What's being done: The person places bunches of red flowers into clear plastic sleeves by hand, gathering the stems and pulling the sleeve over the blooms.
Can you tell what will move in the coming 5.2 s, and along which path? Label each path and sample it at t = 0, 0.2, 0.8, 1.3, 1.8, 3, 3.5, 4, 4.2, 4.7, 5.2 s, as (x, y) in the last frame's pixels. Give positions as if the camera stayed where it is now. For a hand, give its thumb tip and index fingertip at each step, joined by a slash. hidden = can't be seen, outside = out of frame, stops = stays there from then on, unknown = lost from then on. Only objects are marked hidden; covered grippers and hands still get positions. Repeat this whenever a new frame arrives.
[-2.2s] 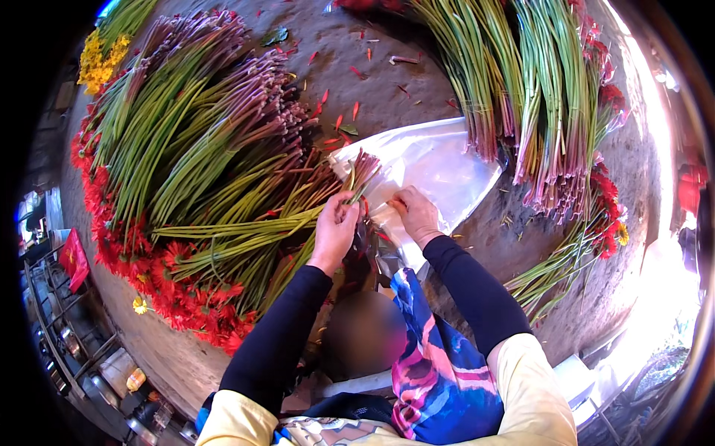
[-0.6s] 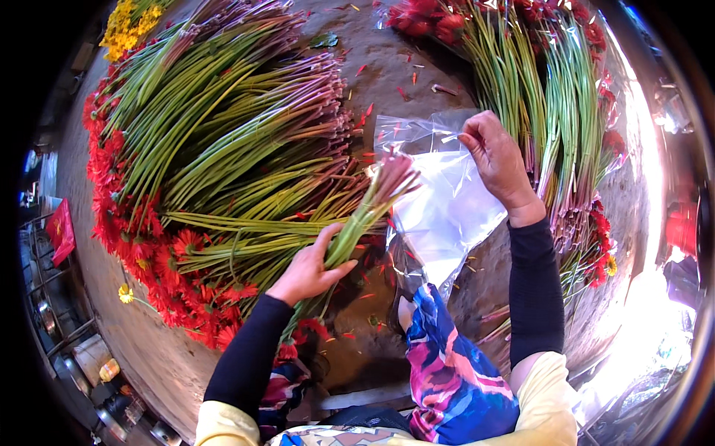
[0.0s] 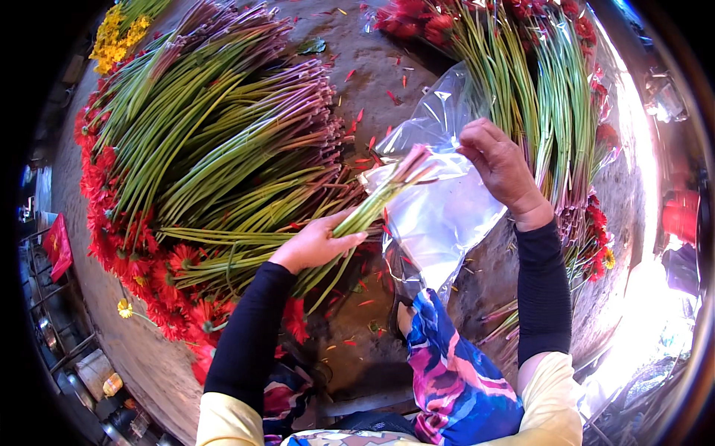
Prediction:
bunch of red gerberas: (318, 245) (324, 230) (338, 226) (348, 213) (348, 205) (362, 183) (356, 215) (356, 175) (360, 170) (374, 158) (372, 162)
clear plastic sleeve: (433, 120) (437, 112) (419, 114) (417, 113) (366, 95) (367, 114) (374, 133) (386, 112) (388, 101) (380, 111) (396, 116)
left hand: (364, 236)/(361, 211) (353, 213)/(354, 199) (369, 209)/(367, 199) (385, 194)/(381, 192) (364, 131)/(375, 141) (305, 223)/(311, 213) (350, 233)/(333, 178) (378, 177)/(354, 143) (379, 157)/(350, 131) (333, 188)/(337, 170) (355, 143)/(369, 117)
right hand: (460, 150)/(465, 142) (458, 147)/(464, 138) (413, 152)/(430, 142) (414, 161)/(420, 156) (382, 233)/(374, 215) (371, 155)/(361, 142) (375, 144)/(357, 141) (396, 221)/(416, 176) (372, 270)/(375, 218) (372, 230)/(380, 193) (370, 236)/(374, 202)

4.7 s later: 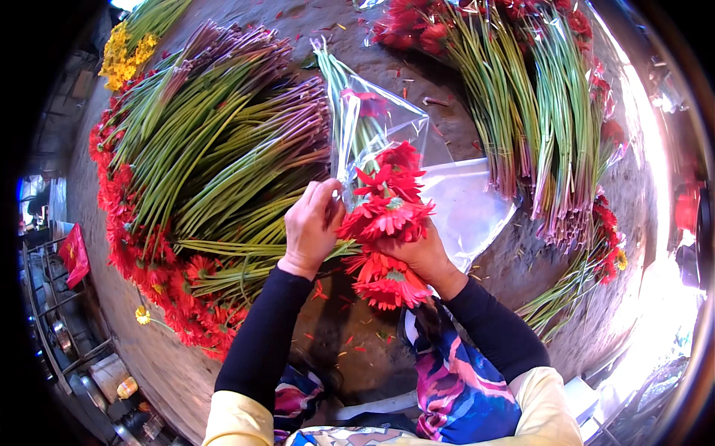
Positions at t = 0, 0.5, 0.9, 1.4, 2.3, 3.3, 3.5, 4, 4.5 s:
bunch of red gerberas: (374, 173) (374, 176) (375, 172) (380, 171) (374, 171) (374, 177) (366, 184) (339, 216) (353, 204)
clear plastic sleeve: (378, 128) (394, 132) (406, 131) (381, 165) (378, 219) (388, 224) (368, 246) (330, 288) (326, 290)
left hand: (337, 203)/(340, 186) (355, 160)/(365, 135) (382, 173)/(389, 164) (329, 214)/(321, 207) (328, 289)/(339, 303) (365, 252)/(387, 241) (361, 275)/(362, 236) (302, 317)/(315, 272) (302, 316)/(321, 264)
right hand: (374, 241)/(381, 206) (373, 247)/(376, 215) (378, 241)/(382, 207) (389, 226)/(383, 199) (386, 241)/(375, 229) (430, 297)/(430, 292) (401, 344)/(389, 337) (387, 124)/(345, 97) (360, 143)/(343, 126)

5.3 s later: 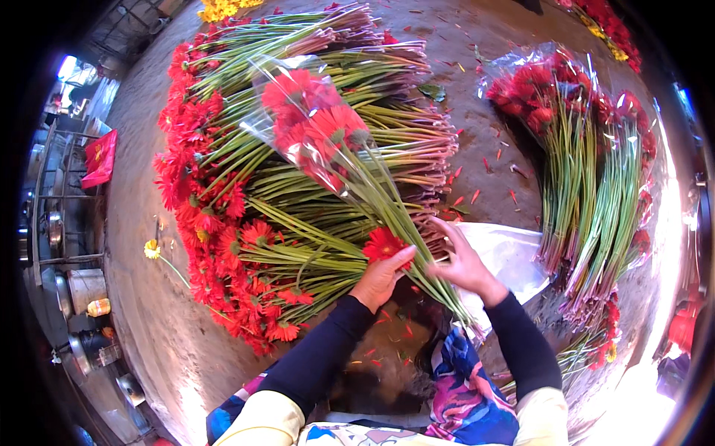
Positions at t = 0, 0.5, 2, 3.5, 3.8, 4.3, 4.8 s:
bunch of red gerberas: (374, 195) (436, 151) (610, 189) stops
clear plastic sleeve: (313, 128) (392, 70) (607, 121) stops
bunch of red gerberas: (318, 245) (318, 245) (318, 245) (318, 245) (318, 245) (318, 245) (334, 252)
clear plastic sleeve: hidden hidden (489, 269) (437, 274) (439, 274) (468, 253) (488, 254)
left hand: (407, 248)/(411, 240) (473, 260)/(461, 229) (472, 261)/(465, 250) (443, 273)/(429, 286) (447, 267)/(438, 299) (395, 267)/(392, 273) (384, 258)/(384, 255)
right hand: (425, 270)/(434, 223) (459, 293)/(488, 258) (499, 264)/(501, 262) (433, 303)/(452, 292) (435, 310)/(447, 294) (529, 235)/(531, 236) (484, 247)/(491, 246)

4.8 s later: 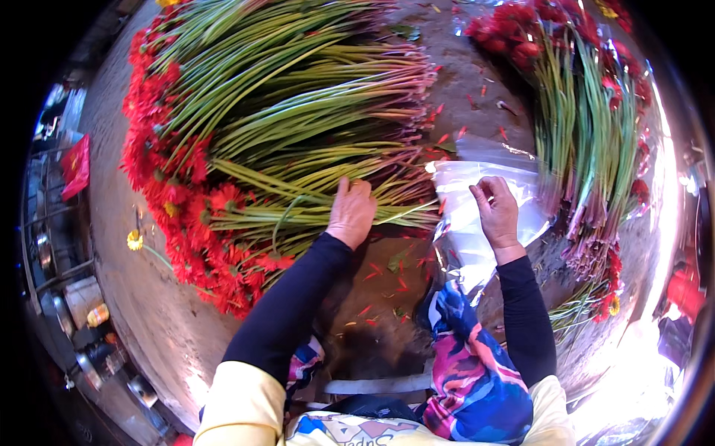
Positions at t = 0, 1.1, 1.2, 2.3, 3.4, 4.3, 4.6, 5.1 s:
bunch of red gerberas: (313, 209) (445, 208) (447, 204) (405, 189) (419, 174) (437, 166) (446, 167) (426, 183)
clear plastic sleeve: (480, 195) (468, 172) (474, 167) (495, 93) (464, 67) (463, 46) (486, 71) (456, 74)
left hand: (367, 208)/(366, 205) (489, 238)/(493, 201) (489, 235)/(491, 196) (456, 161)/(452, 164) (456, 140)/(451, 144) (433, 89)/(427, 69) (429, 133)/(429, 129) (456, 108)/(463, 91)
right hand: (475, 187)/(484, 186) (495, 153)/(494, 153) (504, 155)/(504, 152) (463, 165)/(466, 151) (459, 177)/(476, 148) (418, 219)/(414, 216) (426, 209)/(422, 205) (412, 211)/(413, 201)

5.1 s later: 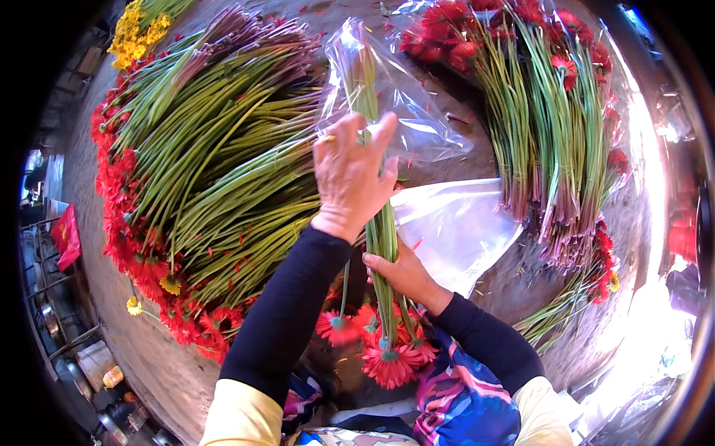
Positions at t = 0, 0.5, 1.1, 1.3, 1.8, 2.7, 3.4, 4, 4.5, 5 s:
bunch of red gerberas: (380, 223) (405, 228) (400, 222) (390, 224) (401, 211) (411, 213) (413, 224) (413, 222) (421, 218) (400, 219)
clear plastic sleeve: (385, 106) (389, 153) (420, 169) (405, 176) (416, 160) (397, 183) (406, 241) (403, 229) (416, 213) (398, 247)
left hand: (382, 152)/(384, 134) (369, 227)/(383, 209) (399, 262)/(394, 235) (388, 251)/(382, 226) (405, 224)/(392, 209) (352, 262)/(349, 253) (360, 304)/(349, 315) (359, 259)/(343, 248) (394, 282)/(387, 281) (340, 317)/(339, 293)
right hand: (364, 259)/(367, 247) (398, 221)/(390, 218) (405, 185)/(401, 181) (411, 247)/(418, 220) (427, 273)/(394, 263) (441, 259)/(408, 248) (434, 264)/(409, 247) (439, 247)/(409, 239) (448, 237)/(408, 237) (415, 250)/(409, 230)

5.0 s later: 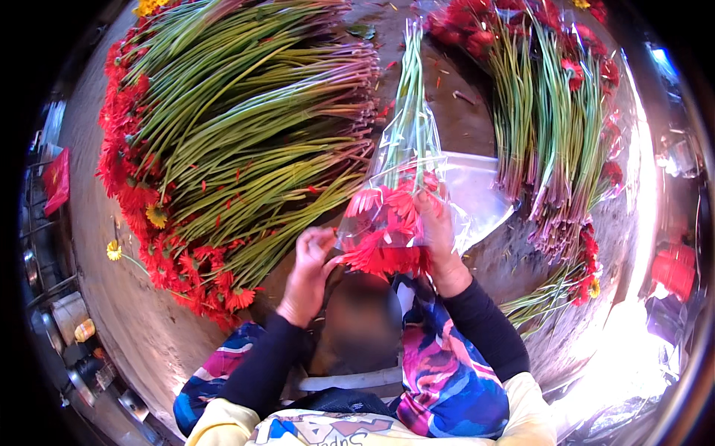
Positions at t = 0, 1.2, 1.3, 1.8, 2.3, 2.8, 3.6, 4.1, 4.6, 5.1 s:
bunch of red gerberas: (404, 167) (362, 172) (355, 162) (336, 142) (325, 121) (546, 109) (516, 101) stops
clear plastic sleeve: (400, 190) (342, 234) (333, 222) (273, 130) (272, 78) (544, 30) (497, 36) stops
clear plastic sleeve: hidden hidden hidden hidden hidden hidden hidden (428, 214) (429, 220) (391, 190)
left hand: (332, 253)/(333, 232) (288, 218)/(326, 220) (258, 218)/(295, 217) (159, 206)/(165, 205) (377, 142)/(386, 132) (605, 154)/(574, 126) (539, 188)/(531, 167) (388, 223)/(384, 224) (400, 225)/(400, 225) (355, 207)/(362, 187)
right hand: (418, 190)/(413, 177) (381, 126)/(365, 107) (373, 123)/(361, 100) (352, 168)/(343, 133) (374, 194)/(393, 119) (548, 237)/(576, 223) (540, 189)/(550, 178) (410, 223)/(419, 213) (422, 223)/(418, 224) (331, 214)/(354, 192)

